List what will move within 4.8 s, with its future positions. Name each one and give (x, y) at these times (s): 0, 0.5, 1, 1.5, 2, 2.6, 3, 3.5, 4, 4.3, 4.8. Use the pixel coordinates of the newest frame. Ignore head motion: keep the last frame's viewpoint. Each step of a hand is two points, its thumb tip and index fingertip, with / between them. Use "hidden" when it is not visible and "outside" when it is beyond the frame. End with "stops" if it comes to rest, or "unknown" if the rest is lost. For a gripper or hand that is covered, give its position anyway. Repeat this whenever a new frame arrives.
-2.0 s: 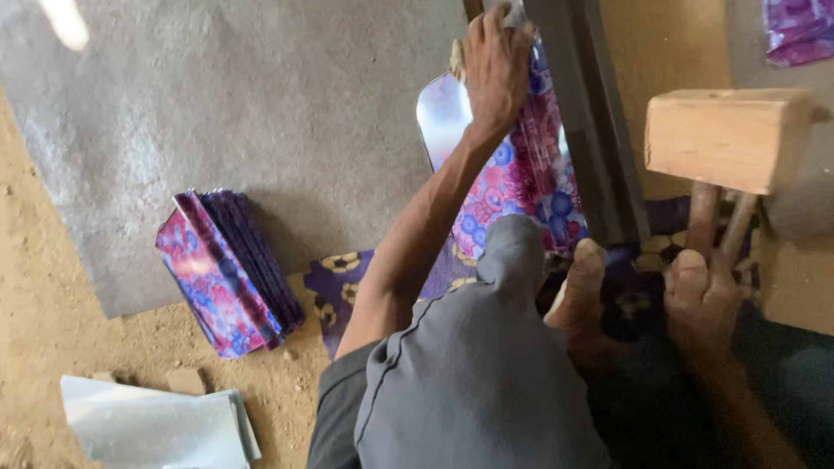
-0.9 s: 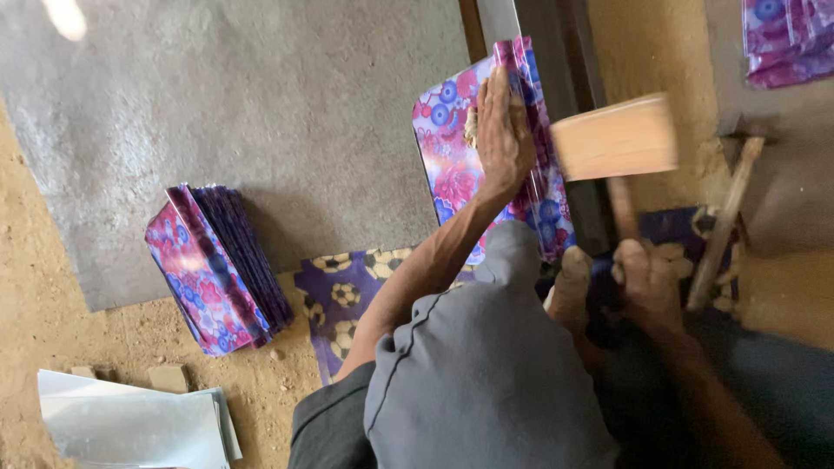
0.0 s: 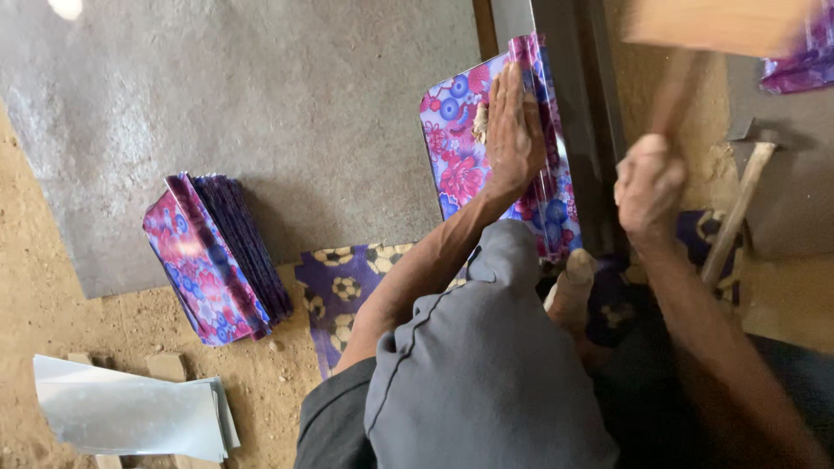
wooden mallet: (697, 39) (614, 61) (604, 132) (777, 130) (683, 199) (761, 148) (694, 210) (695, 180) (756, 118) (681, 43) (579, 3)
floral metal panel with white back: (500, 150) (476, 160) (456, 126) (469, 131) (460, 136) (455, 131) (457, 132) (459, 124) (452, 126) (446, 125) (442, 127)
left hand: (528, 103)/(513, 68) (507, 107)/(500, 71) (508, 153)/(512, 111) (514, 218)/(497, 136) (509, 223)/(489, 141) (510, 215)/(487, 134) (514, 223)/(493, 140) (513, 160)/(487, 73) (505, 161)/(480, 79) (503, 160)/(488, 78) (495, 160)/(483, 78)
right hand: (663, 134)/(640, 155) (605, 156)/(591, 184) (597, 220)/(582, 242) (690, 251)/(655, 246) (622, 272)/(615, 276) (681, 242)/(642, 246) (621, 289)/(613, 300) (610, 255)/(605, 255) (676, 210)/(630, 215) (603, 156)/(585, 172) (562, 112)/(562, 130)

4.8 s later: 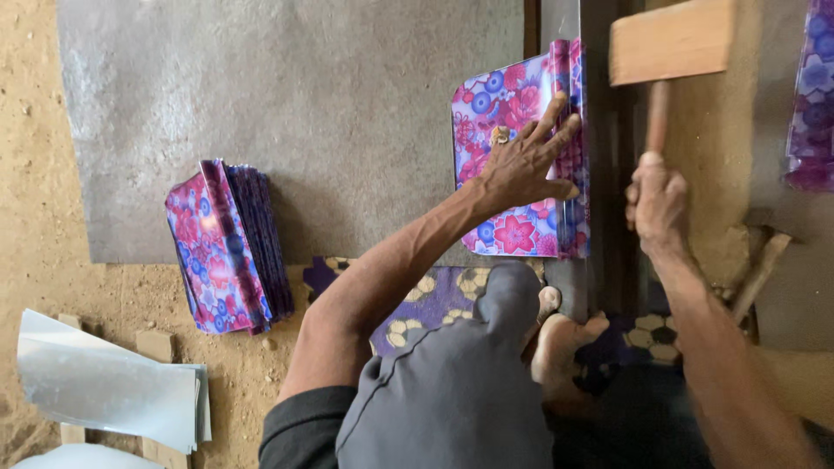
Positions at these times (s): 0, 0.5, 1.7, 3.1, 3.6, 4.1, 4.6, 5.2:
wooden mallet: (667, 63) (662, 54) (716, 213) stops
small metal hammer with wooden handle: (757, 280) (757, 280) (762, 305) (741, 268) (728, 261) (710, 252) (741, 243) (726, 237)
floral metal panel with white back: (521, 154) (516, 162) (516, 149) (530, 229) stops
left hand: (569, 196)/(575, 114) (580, 191)/(577, 122) (573, 132)/(580, 59) (610, 172)/(581, 152) (612, 172)/(585, 152) (616, 173)/(587, 153) stops
right hand: (653, 160)/(645, 178) (649, 152)/(633, 179) (712, 320)/(731, 326) (777, 297)/(809, 290) outside (724, 304)/(726, 312) (722, 278)/(688, 308) (720, 267)/(690, 297)

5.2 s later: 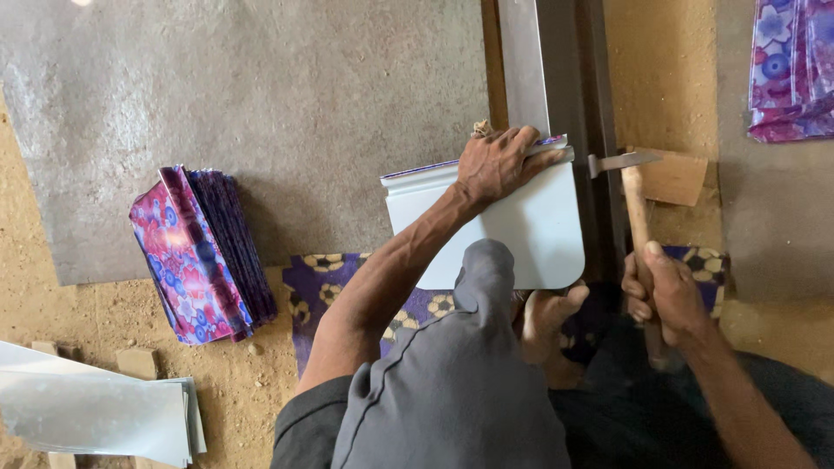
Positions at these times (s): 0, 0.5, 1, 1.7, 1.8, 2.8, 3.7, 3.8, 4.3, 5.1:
small metal hammer with wooden handle: (637, 221) (655, 206) (675, 186) (660, 170) (651, 192) (636, 264) (606, 199) (642, 199) (674, 161) (598, 227)
floral metal panel with white back: (487, 219) (487, 218) (485, 218) (484, 219) (481, 222) (479, 132) (474, 133) (475, 135) (463, 133) (480, 126)
left hand: (555, 160)/(531, 145) (556, 157)/(531, 142) (557, 161)/(530, 148) (551, 162)/(526, 148) (550, 163)/(526, 149) (492, 199)/(511, 210) (503, 195)/(543, 154) (507, 199)/(545, 158) (519, 201)/(549, 167) (528, 187)/(557, 160)
right hand: (651, 244)/(630, 273) (659, 243)/(643, 261) (650, 229)/(622, 246) (663, 215)/(650, 247) (669, 236)/(679, 241) (639, 298)/(627, 317) (624, 247)/(618, 252) (639, 245)/(625, 258) (732, 175)/(739, 183) (613, 269)/(597, 296)

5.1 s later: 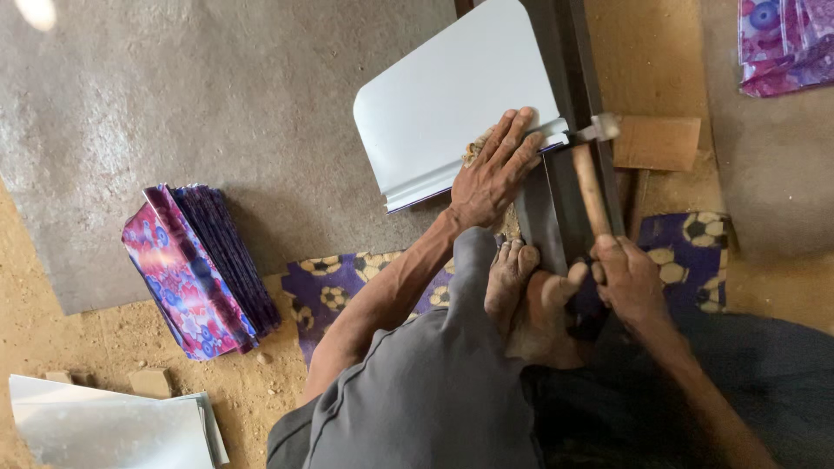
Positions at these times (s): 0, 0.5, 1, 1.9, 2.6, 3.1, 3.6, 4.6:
small metal hammer with wooden handle: (593, 198) (672, 177) (652, 166) (590, 241) (682, 225) stops
floral metal panel with white back: (461, 107) (456, 106) (459, 101) (454, 101) (511, 29) (668, 174) outside outside
left hand: (517, 164)/(544, 134) (517, 162)/(539, 129) (544, 146)/(540, 119) (483, 194)/(506, 197) (533, 156)/(479, 77) (687, 233)/(650, 103) (522, 33)/outside outside
right hand: (611, 239)/(597, 268) (644, 228)/(616, 252) (641, 222)/(626, 238) (572, 193)/(582, 177) (517, 127)/(517, 86) (699, 161)/(668, 152) outside outside

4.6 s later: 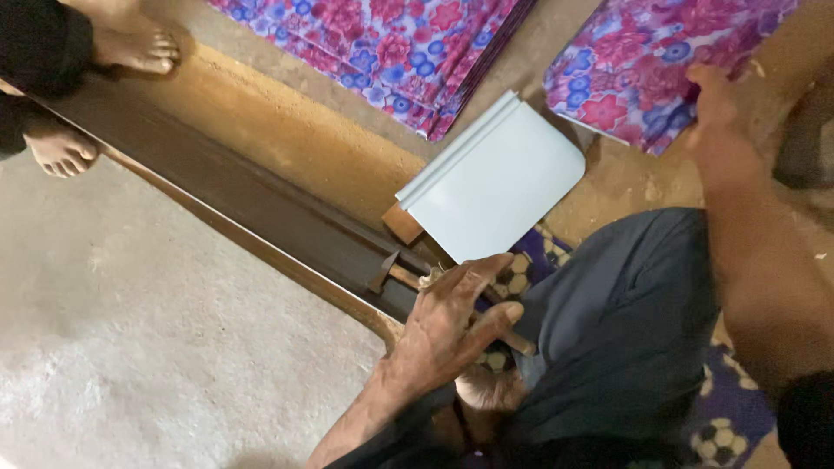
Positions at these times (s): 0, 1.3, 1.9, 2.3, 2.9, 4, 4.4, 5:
wooden mallet: (404, 227) (404, 227) (404, 227) (404, 227) (404, 227) (414, 169) (313, 162) (410, 160)
small metal hammer with wooden handle: (424, 287) (424, 287) (424, 287) (424, 287) (422, 263) (365, 271) stops
floral metal panel with white back: (493, 180) (572, 211) (653, 47) (653, 47) hidden hidden hidden hidden
floral metal panel with white back: outside outside outside outside outside (286, 300) (287, 296) (298, 294)
bunch of floral metal panels: (658, 68) (618, 78) (618, 78) (618, 78) hidden hidden hidden hidden
left hand: (517, 311)/(503, 252) (449, 315)/(448, 289) (417, 317)/(415, 295) (291, 373)/(270, 366) outside (346, 260)/(325, 245) (348, 261)/(331, 245) (314, 238)/(301, 220)
right hand: (691, 75)/(717, 58) (635, 179)/(612, 156) (704, 123)/(711, 112) (516, 271)/(518, 251) (498, 296)/(511, 290) (467, 260)/(474, 250) (331, 231)/(349, 235) (423, 231)/(424, 245)

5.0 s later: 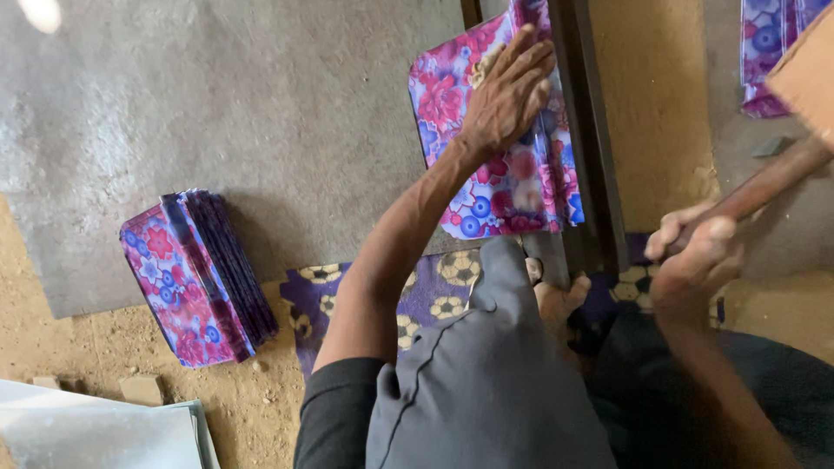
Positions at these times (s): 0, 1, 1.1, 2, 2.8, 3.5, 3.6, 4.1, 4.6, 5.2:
wooden mallet: (805, 130) (774, 237) (753, 210) (783, 384) (789, 392) (722, 290) (719, 292) (682, 273) (631, 138) (746, 127)
floral metal panel with white back: (495, 130) (496, 132) (495, 132) (486, 146) (486, 145) (496, 150) (497, 152) (501, 168) (500, 164) (496, 163)
left hand: (543, 89)/(550, 57) (609, 115)/(602, 112) (601, 121)/(584, 122) (595, 131)/(588, 118) (594, 130)/(587, 118) (559, 228)/(569, 188) (560, 237)/(568, 201) (574, 239)/(588, 223) (509, 49)/(510, 53) (509, 45)/(511, 44)
right hand: (732, 212)/(684, 217) (630, 248)/(625, 246) (629, 251)/(628, 248) (655, 352)/(644, 328) (725, 410)/(690, 378) (665, 366)/(644, 374) (664, 370)/(643, 376) (644, 356)/(630, 374) (626, 244)/(616, 259) (665, 191)/(652, 188)

